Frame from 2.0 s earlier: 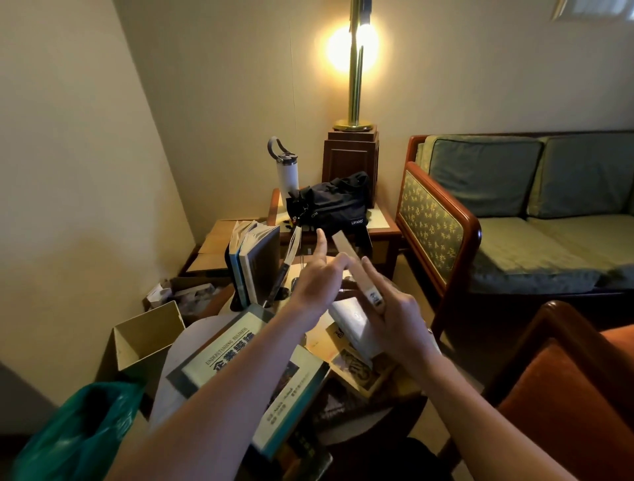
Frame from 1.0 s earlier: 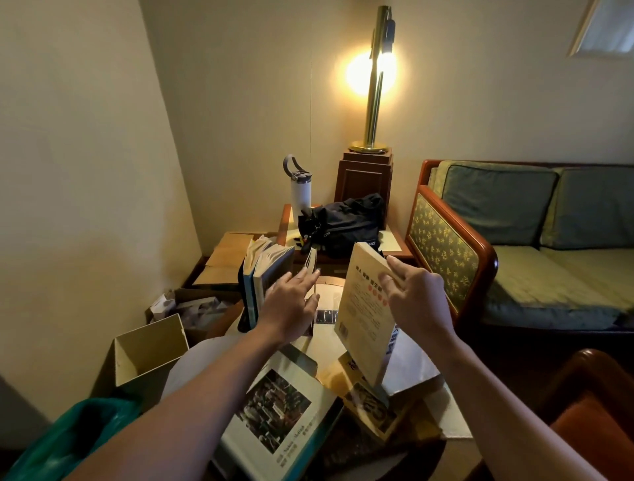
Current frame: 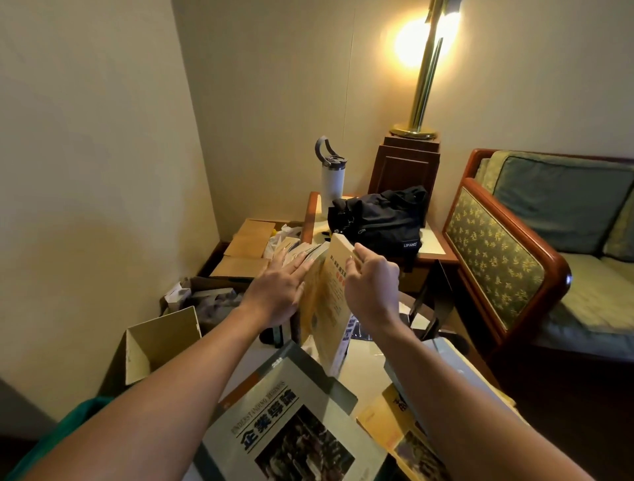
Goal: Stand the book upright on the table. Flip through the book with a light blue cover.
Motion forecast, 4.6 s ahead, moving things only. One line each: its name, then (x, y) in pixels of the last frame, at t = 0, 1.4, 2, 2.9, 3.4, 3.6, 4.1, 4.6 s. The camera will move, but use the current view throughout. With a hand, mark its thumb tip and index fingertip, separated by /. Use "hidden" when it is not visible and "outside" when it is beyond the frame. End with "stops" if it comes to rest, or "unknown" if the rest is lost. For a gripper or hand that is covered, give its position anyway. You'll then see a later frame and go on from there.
cream paperback book: (332, 303) (307, 292) (306, 289) (319, 297) (323, 297) (323, 299) (352, 310) (352, 310)
thick light blue book: (446, 382) (446, 382) (446, 382) (438, 396) (436, 407) (435, 407) (437, 409) (449, 415)
paperback with dark spine: (310, 283) (291, 290) (292, 290) (313, 302) (317, 301) (316, 303) (353, 318) (353, 318)
left hand: (306, 280)/(312, 254) (311, 292)/(307, 261) (301, 287)/(307, 263) (316, 304)/(311, 261) (313, 311)/(318, 267) (313, 316)/(318, 268) (426, 405)/(388, 365) (430, 386)/(374, 345)
right hand: (354, 257)/(351, 246) (315, 302)/(307, 292) (305, 316)/(307, 293) (427, 389)/(446, 365) (423, 410)/(460, 368) (421, 416)/(454, 371) (423, 419)/(455, 376) (441, 431)/(464, 371)

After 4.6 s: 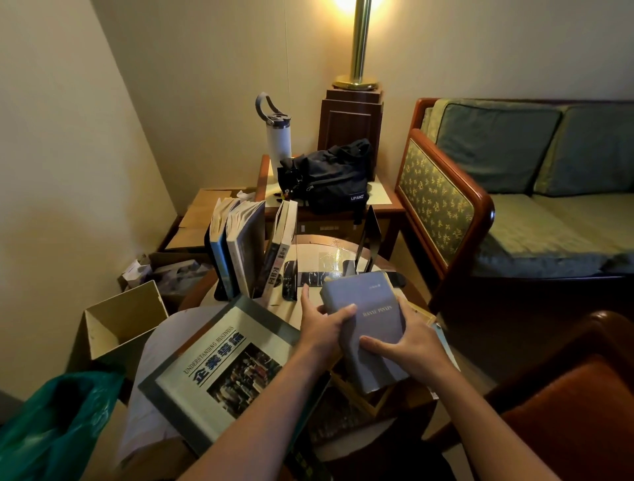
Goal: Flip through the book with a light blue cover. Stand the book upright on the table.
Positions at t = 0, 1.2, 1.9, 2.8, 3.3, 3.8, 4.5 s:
cream paperback book: (280, 250) (280, 250) (280, 250) (292, 241) (279, 233) (252, 232) (243, 241)
thick light blue book: (369, 329) (387, 322) (379, 355) (360, 295) (307, 280) (261, 268) (263, 239)
paperback with dark spine: (271, 250) (271, 250) (271, 250) (281, 241) (265, 235) (238, 232) (230, 241)
left hand: (356, 310)/(312, 285) (392, 315)/(362, 281) (372, 352)/(386, 314) (298, 244)/(299, 226) (274, 240)/(277, 219) (245, 239)/(249, 218) (244, 251)/(249, 215)
right hand: (360, 341)/(388, 295) (400, 303)/(421, 259) (367, 285)/(435, 253) (378, 258)/(408, 215) (320, 248)/(342, 202) (272, 230)/(279, 196) (257, 205)/(265, 178)

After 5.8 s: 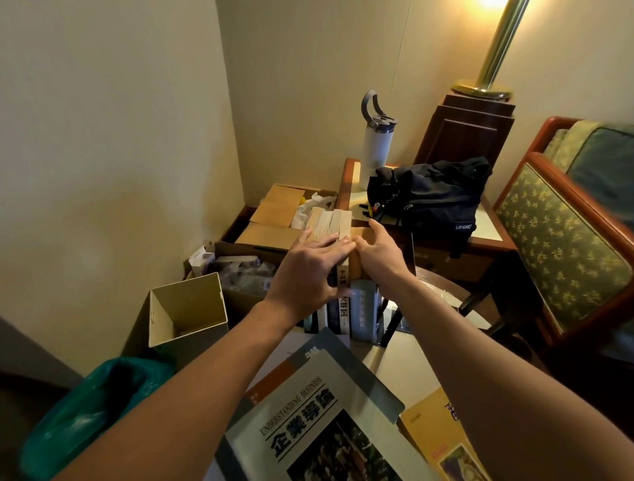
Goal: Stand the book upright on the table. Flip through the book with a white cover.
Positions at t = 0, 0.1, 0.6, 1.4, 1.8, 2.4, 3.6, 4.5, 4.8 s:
thick light blue book: (364, 288) (364, 289) (365, 289) (364, 290) (359, 292) (372, 296) (396, 283) stops
white business textbook with teal edge: (319, 436) (319, 436) (319, 436) (319, 436) (319, 436) (319, 436) (329, 443) (360, 436) (352, 397)
left hand: (352, 291)/(349, 241) (352, 291)/(349, 243) (336, 300)/(337, 240) (320, 296)/(329, 223) (321, 293)/(324, 231) (352, 302)/(339, 253) outside/(283, 408) (310, 414)/(312, 364) (309, 430)/(278, 353)
right hand: (355, 233)/(371, 215) (355, 233)/(370, 215) (359, 234)/(377, 215) (342, 237)/(351, 217) (333, 241)/(344, 219) (355, 264)/(371, 230) outside/(383, 420) (406, 440)/(409, 373) (396, 385)/(436, 308)

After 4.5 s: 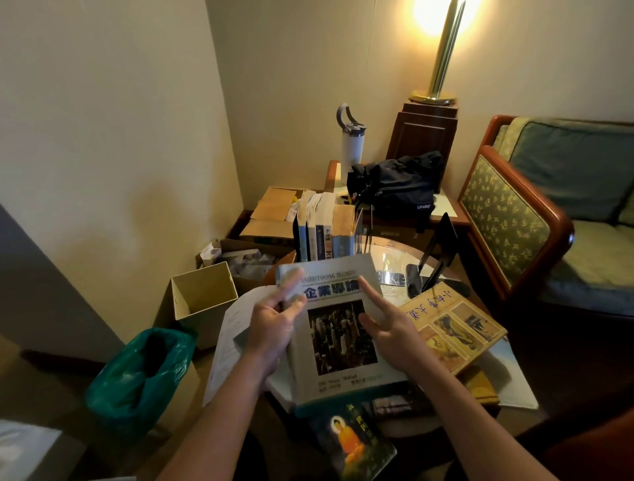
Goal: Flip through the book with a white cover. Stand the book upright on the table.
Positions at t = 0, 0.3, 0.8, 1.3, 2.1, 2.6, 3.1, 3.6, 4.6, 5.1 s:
white business textbook with teal edge: (339, 332) (330, 299) (323, 302) (323, 298) (383, 302) (424, 263) (391, 241) (372, 249) stops
left hand: (302, 297)/(302, 270) (300, 291)/(282, 240) (303, 298)/(290, 251) (279, 278)/(281, 249) (345, 275)/(350, 258) (387, 230)/(382, 209) (369, 233)/(377, 212) (368, 241)/(372, 213) (372, 219)/(373, 214) (371, 217)/(379, 207)
right hand: (362, 316)/(361, 275) (353, 281)/(365, 224) (351, 271)/(359, 211) (323, 271)/(359, 229) (403, 269)/(420, 227) (459, 226)/(471, 195) (407, 213)/(412, 188) (376, 207)/(389, 198) (378, 213)/(378, 203) (371, 258)/(379, 230)

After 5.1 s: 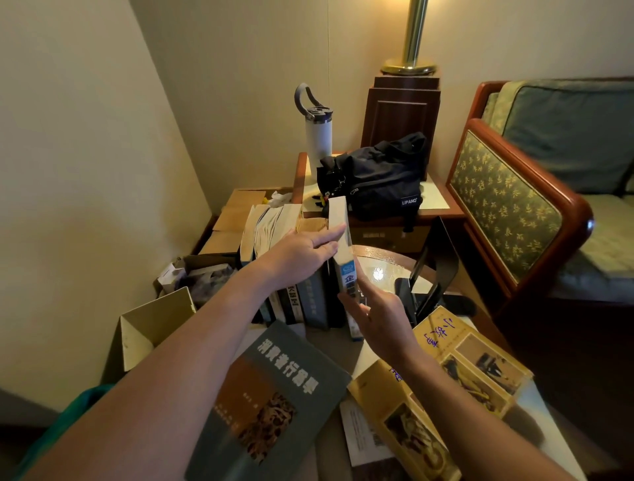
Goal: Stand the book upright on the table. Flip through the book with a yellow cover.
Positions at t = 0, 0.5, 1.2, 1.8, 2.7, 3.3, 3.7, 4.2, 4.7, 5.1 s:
white business textbook with teal edge: (346, 270) (348, 267) (354, 278) (366, 285) stops
yellow illustrated book: (441, 392) (441, 392) (441, 392) (441, 392) (447, 403) (433, 398) (456, 418) (473, 414) (479, 359) (455, 359)
left hand: (337, 241)/(348, 224) (340, 246)/(351, 225) (355, 273)/(349, 246) (323, 476)/(316, 419) (371, 464)/(358, 407) (408, 444)/(372, 365) (409, 453)/(384, 369) (406, 452)/(388, 373) (393, 378)/(352, 313) (367, 366)/(368, 312)
right hand: (343, 298)/(351, 255) (351, 309)/(355, 264) (354, 290)/(393, 242) (389, 459)/(407, 393) (434, 473)/(433, 418) (458, 388)/(474, 339) (502, 395)/(501, 339) (532, 375)/(504, 336) (616, 369)/(599, 311) (575, 387)/(568, 317)

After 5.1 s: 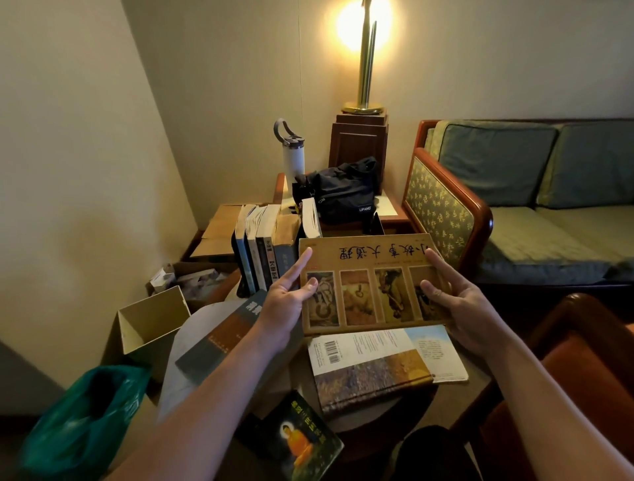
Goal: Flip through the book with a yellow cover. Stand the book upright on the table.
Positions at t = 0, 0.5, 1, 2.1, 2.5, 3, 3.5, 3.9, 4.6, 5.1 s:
white business textbook with teal edge: (311, 223) (311, 223) (311, 223) (311, 223) (311, 223) (311, 223) (307, 234) (306, 237) (309, 242) (309, 246)
yellow illustrated book: (371, 285) (374, 279) (358, 296) (390, 290) (363, 255) (331, 245) (322, 244) stops
left hand: (316, 283)/(316, 250) (325, 288)/(295, 253) (315, 270)/(301, 246) (375, 277)/(368, 245) (343, 232)/(338, 210) (323, 230)/(321, 213) (326, 252)/(314, 211) (320, 250)/(312, 214) (317, 257)/(312, 218) (323, 295)/(304, 259)
right hand: (427, 285)/(427, 251) (424, 271)/(425, 231) (388, 276)/(405, 246) (390, 255)/(390, 223) (379, 227)/(379, 197) (330, 223)/(334, 199) (324, 225)/(314, 239) (321, 241)/(308, 247) (326, 247)/(325, 245) (336, 273)/(337, 262)

